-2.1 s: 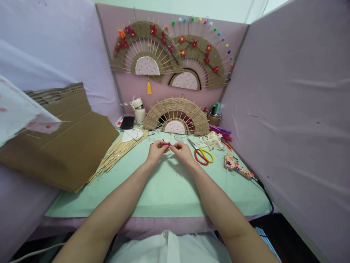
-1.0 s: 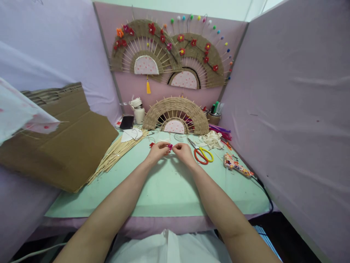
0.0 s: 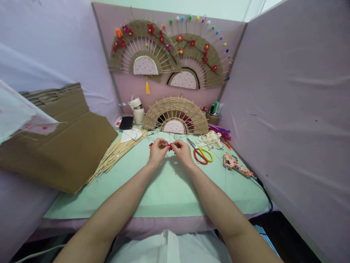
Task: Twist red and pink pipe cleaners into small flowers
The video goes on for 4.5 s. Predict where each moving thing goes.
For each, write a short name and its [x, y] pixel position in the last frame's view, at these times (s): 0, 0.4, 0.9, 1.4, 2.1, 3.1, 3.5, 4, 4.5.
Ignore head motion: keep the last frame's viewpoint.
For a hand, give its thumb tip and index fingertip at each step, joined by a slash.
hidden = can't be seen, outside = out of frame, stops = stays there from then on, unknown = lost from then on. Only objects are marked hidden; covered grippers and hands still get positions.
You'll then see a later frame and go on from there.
magenta pipe cleaner flower: [170, 147] [170, 146] [165, 141] [167, 146] [165, 143] [169, 149] [168, 145] [166, 145] [148, 135]
left hand: [170, 146]/[166, 143] [172, 147]/[170, 145] [166, 142]/[163, 139] [167, 147]/[166, 145] [165, 145]/[164, 142] [169, 151]/[170, 148] [169, 144]/[168, 144] [168, 144]/[167, 144] [148, 134]/[146, 133]

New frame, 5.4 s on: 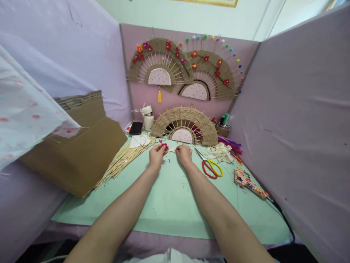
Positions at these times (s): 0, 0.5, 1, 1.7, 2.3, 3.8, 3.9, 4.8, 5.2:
magenta pipe cleaner flower: [165, 146] [173, 139] [174, 148] [176, 145] [179, 167] stops
left hand: [166, 145]/[166, 145] [174, 137]/[172, 137] [176, 145]/[175, 145] [176, 144]/[177, 143] [182, 153]/[181, 149] [177, 158]/[174, 163] [177, 159]/[174, 163] [177, 161]/[177, 156] [176, 154]/[178, 155]
right hand: [177, 150]/[176, 151] [178, 149]/[177, 151] [179, 149]/[179, 150] [189, 144]/[188, 144] [189, 145]/[187, 147] [175, 156]/[173, 158] [175, 156]/[173, 158] [180, 152]/[179, 154] [179, 153]/[177, 154]

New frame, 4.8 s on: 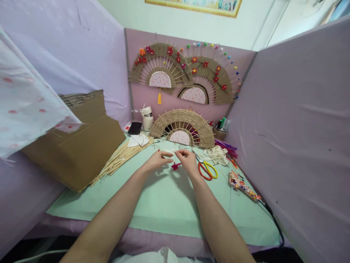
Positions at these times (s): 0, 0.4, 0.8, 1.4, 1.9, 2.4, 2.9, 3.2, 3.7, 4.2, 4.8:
left hand: [173, 161]/[174, 157] [173, 155]/[175, 156] [171, 156]/[172, 157] [172, 155]/[172, 156] [172, 156]/[171, 157] [172, 154]/[171, 153] [174, 157]/[174, 157] [174, 156]/[174, 158] [173, 154]/[173, 155] [169, 149]/[168, 150] [172, 151]/[171, 152]

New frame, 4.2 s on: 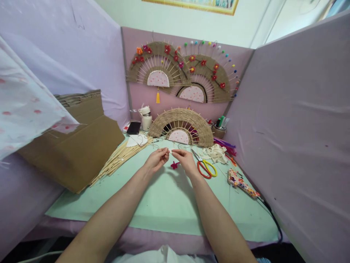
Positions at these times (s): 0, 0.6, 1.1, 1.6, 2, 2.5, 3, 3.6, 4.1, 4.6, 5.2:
left hand: [168, 149]/[167, 150] [171, 150]/[170, 151] [174, 152]/[172, 154] [174, 152]/[173, 155] [174, 152]/[173, 150] [174, 154]/[176, 155] [173, 150]/[174, 151] [176, 154]/[175, 158] [172, 155]/[173, 157] [170, 153]/[172, 156] [176, 161]/[175, 161]
right hand: [173, 153]/[172, 151] [175, 150]/[174, 151] [175, 151]/[174, 153] [175, 151]/[174, 152] [177, 149]/[176, 151] [175, 150]/[174, 152] [178, 148]/[173, 148] [175, 151]/[174, 154] [173, 156]/[173, 160] [172, 155]/[172, 159] [182, 148]/[181, 150]

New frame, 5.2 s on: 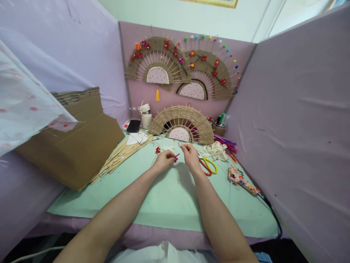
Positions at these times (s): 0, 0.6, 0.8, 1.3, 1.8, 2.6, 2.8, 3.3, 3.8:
magenta pipe cleaner flower: [176, 159] [169, 147] stops
left hand: [176, 159]/[175, 159] [169, 146]/[166, 145] [173, 148]/[171, 147] [175, 151]/[173, 149] [175, 151]/[172, 151] [174, 150]/[172, 149] stops
right hand: [182, 146]/[181, 148] [175, 149]/[175, 152] stops

